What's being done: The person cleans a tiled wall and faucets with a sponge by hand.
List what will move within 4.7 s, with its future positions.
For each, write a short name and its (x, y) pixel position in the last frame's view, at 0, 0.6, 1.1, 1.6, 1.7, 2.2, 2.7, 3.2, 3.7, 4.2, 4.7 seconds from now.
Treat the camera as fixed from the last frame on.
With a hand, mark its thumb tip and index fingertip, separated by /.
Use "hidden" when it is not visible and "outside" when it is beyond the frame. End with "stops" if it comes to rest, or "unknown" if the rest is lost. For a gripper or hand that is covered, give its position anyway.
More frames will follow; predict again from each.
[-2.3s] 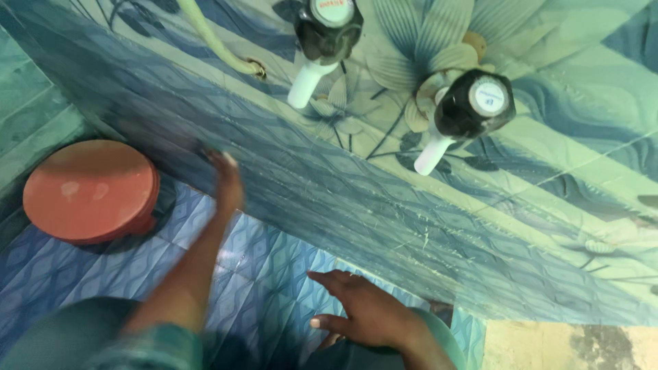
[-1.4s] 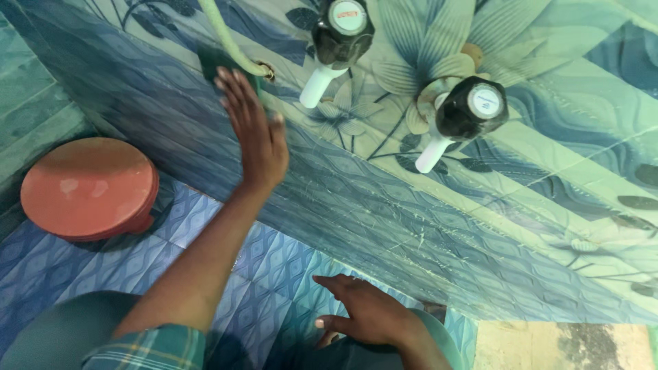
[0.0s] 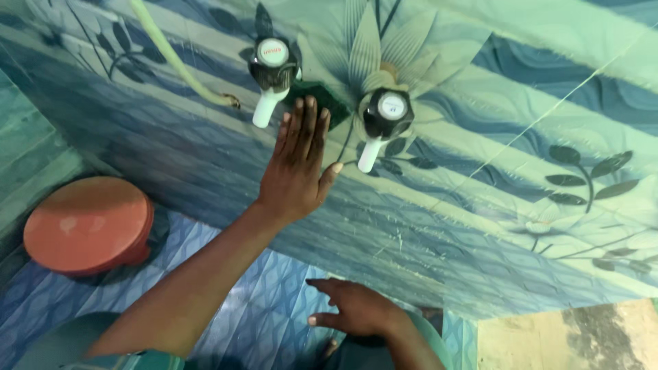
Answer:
dark green scouring pad: (317, 103) (324, 121) (328, 100) (326, 99) (324, 154) (333, 161) (401, 158) (421, 164) (408, 176) (412, 174) outside
left hand: (331, 169)/(317, 120) (324, 173)/(335, 134) (330, 173)/(335, 135) (336, 171)/(339, 126) (330, 196)/(339, 157) (312, 201)/(322, 153) (248, 295)/(252, 267) (261, 283)/(266, 253) (258, 283)/(262, 255) (255, 272)/(252, 273) (264, 279)/(262, 275)
right hand: (311, 325)/(308, 280) (313, 321)/(311, 278) (312, 328)/(308, 283) (317, 314)/(317, 274) (322, 292)/(327, 257) (327, 218)/(332, 180) (353, 197)/(397, 171) (387, 188)/(437, 162) (385, 212)/(420, 177) (393, 207)/(427, 169) (541, 141)/(624, 122)

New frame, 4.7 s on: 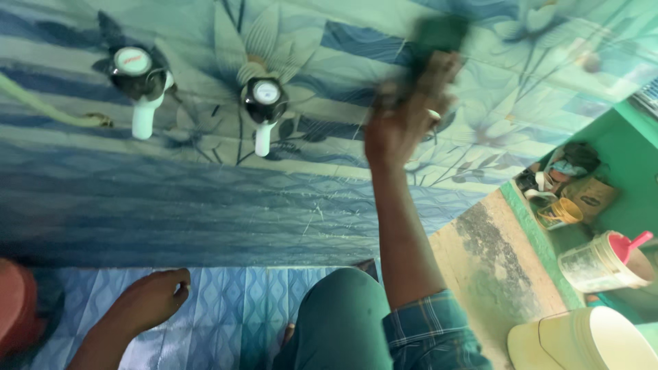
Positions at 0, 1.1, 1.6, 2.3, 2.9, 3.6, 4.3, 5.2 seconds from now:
dark green scouring pad: (438, 41) (470, 40) (384, 56) (323, 71) (286, 156) (279, 168) (392, 22) (283, 147)
left hand: (184, 294)/(181, 292) (186, 304)/(185, 281) (180, 303)/(177, 280) (180, 303)/(177, 278) (163, 298)/(160, 302) (172, 300)/(170, 276) stops
right hand: (373, 86)/(418, 58) (375, 70)/(446, 52) (343, 118)/(382, 79) (305, 127)/(334, 85) (286, 183)/(297, 143) (296, 195)/(288, 160) (324, 88)/(365, 41) (289, 180)/(283, 139)

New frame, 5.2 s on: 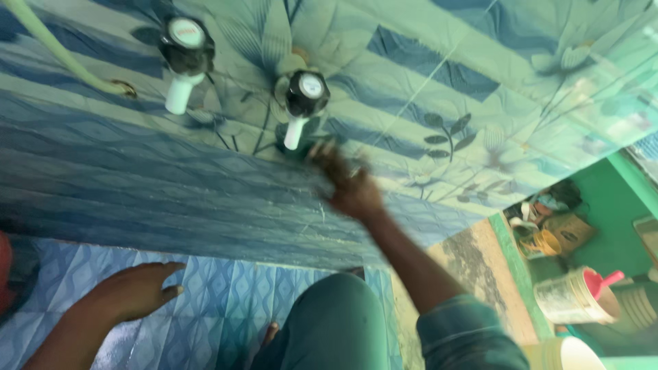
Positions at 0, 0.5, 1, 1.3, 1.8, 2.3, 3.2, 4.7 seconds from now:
dark green scouring pad: (315, 149) (319, 188) (331, 192) (500, 56) (482, 60) (402, 163) (473, 131) (463, 143)
right hand: (313, 183)/(316, 142) (325, 216)/(326, 179) (330, 221)/(334, 183) (435, 95)/(483, 67) (421, 120)/(470, 91) (385, 196)/(415, 169) (426, 155)/(474, 144) (414, 170)/(465, 158)

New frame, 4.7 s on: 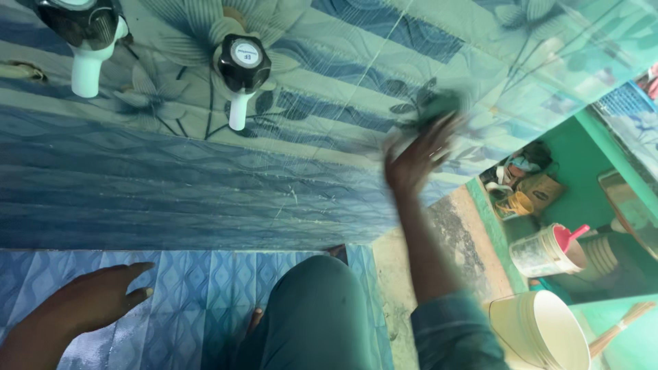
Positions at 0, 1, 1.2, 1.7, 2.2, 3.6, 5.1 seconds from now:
dark green scouring pad: (437, 108) (363, 200) (439, 142) (416, 149) (382, 185) (580, 111) (423, 203)
left hand: (149, 291)/(146, 263) (144, 297)/(139, 269) (146, 292)/(144, 263) (141, 304)/(138, 277) (150, 297)/(146, 271) (142, 297)/(140, 268) unknown
right hand: (389, 142)/(440, 124) (340, 214)/(376, 194) (401, 160)/(441, 149) (390, 175)/(429, 152) (364, 199)/(401, 175) (521, 120)/(561, 124) (395, 203)/(435, 197)

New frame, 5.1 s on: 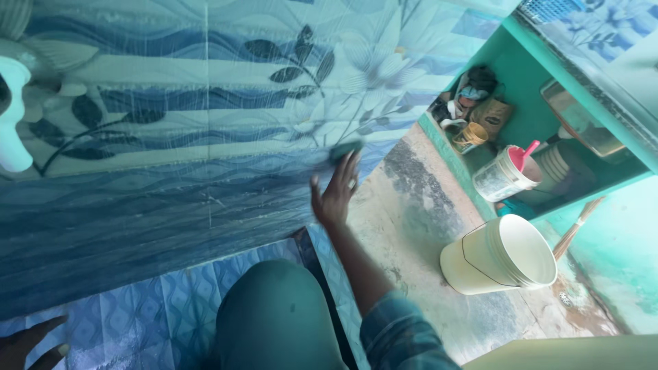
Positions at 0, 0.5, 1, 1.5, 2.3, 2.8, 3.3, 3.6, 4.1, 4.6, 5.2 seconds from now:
dark green scouring pad: (345, 151) (326, 145) (371, 107) (399, 70) (290, 171) (280, 190) (275, 172) (278, 67) (248, 167) (215, 180) (189, 85)
right hand: (313, 161)/(357, 139) (292, 154)/(338, 130) (336, 108)/(379, 93) (361, 96)/(400, 84) (274, 193)/(301, 155) (267, 209)/(295, 171) (261, 190)/(291, 155) (253, 127)/(289, 79) (260, 199)/(256, 162) (241, 197)/(214, 175) (199, 154)/(194, 107)

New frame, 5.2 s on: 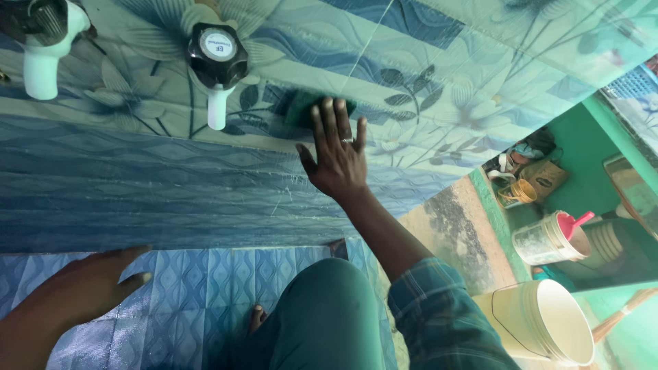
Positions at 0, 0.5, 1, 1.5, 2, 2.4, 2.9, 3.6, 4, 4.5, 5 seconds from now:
dark green scouring pad: (317, 109) (322, 89) (294, 130) (257, 176) (221, 182) (207, 195) (228, 186) (218, 224) (280, 141) (289, 167) (257, 218)
left hand: (149, 279)/(142, 250) (177, 258)/(174, 230) (176, 254)/(173, 226) (247, 207)/(233, 190) (253, 186)/(204, 177) (243, 221)/(226, 191) (230, 200)/(245, 180) (196, 234)/(224, 222) (277, 180)/(287, 155) (271, 199)/(292, 179) (236, 223)/(261, 218)
right hand: (302, 161)/(314, 125) (294, 150)/(308, 111) (287, 176)/(288, 144) (250, 222)/(254, 179) (307, 191)/(292, 181) (316, 181)/(307, 173) (278, 221)/(272, 214) (217, 363)/(213, 361) (217, 365)/(213, 364) (202, 369)/(199, 368) (202, 365)/(198, 364)

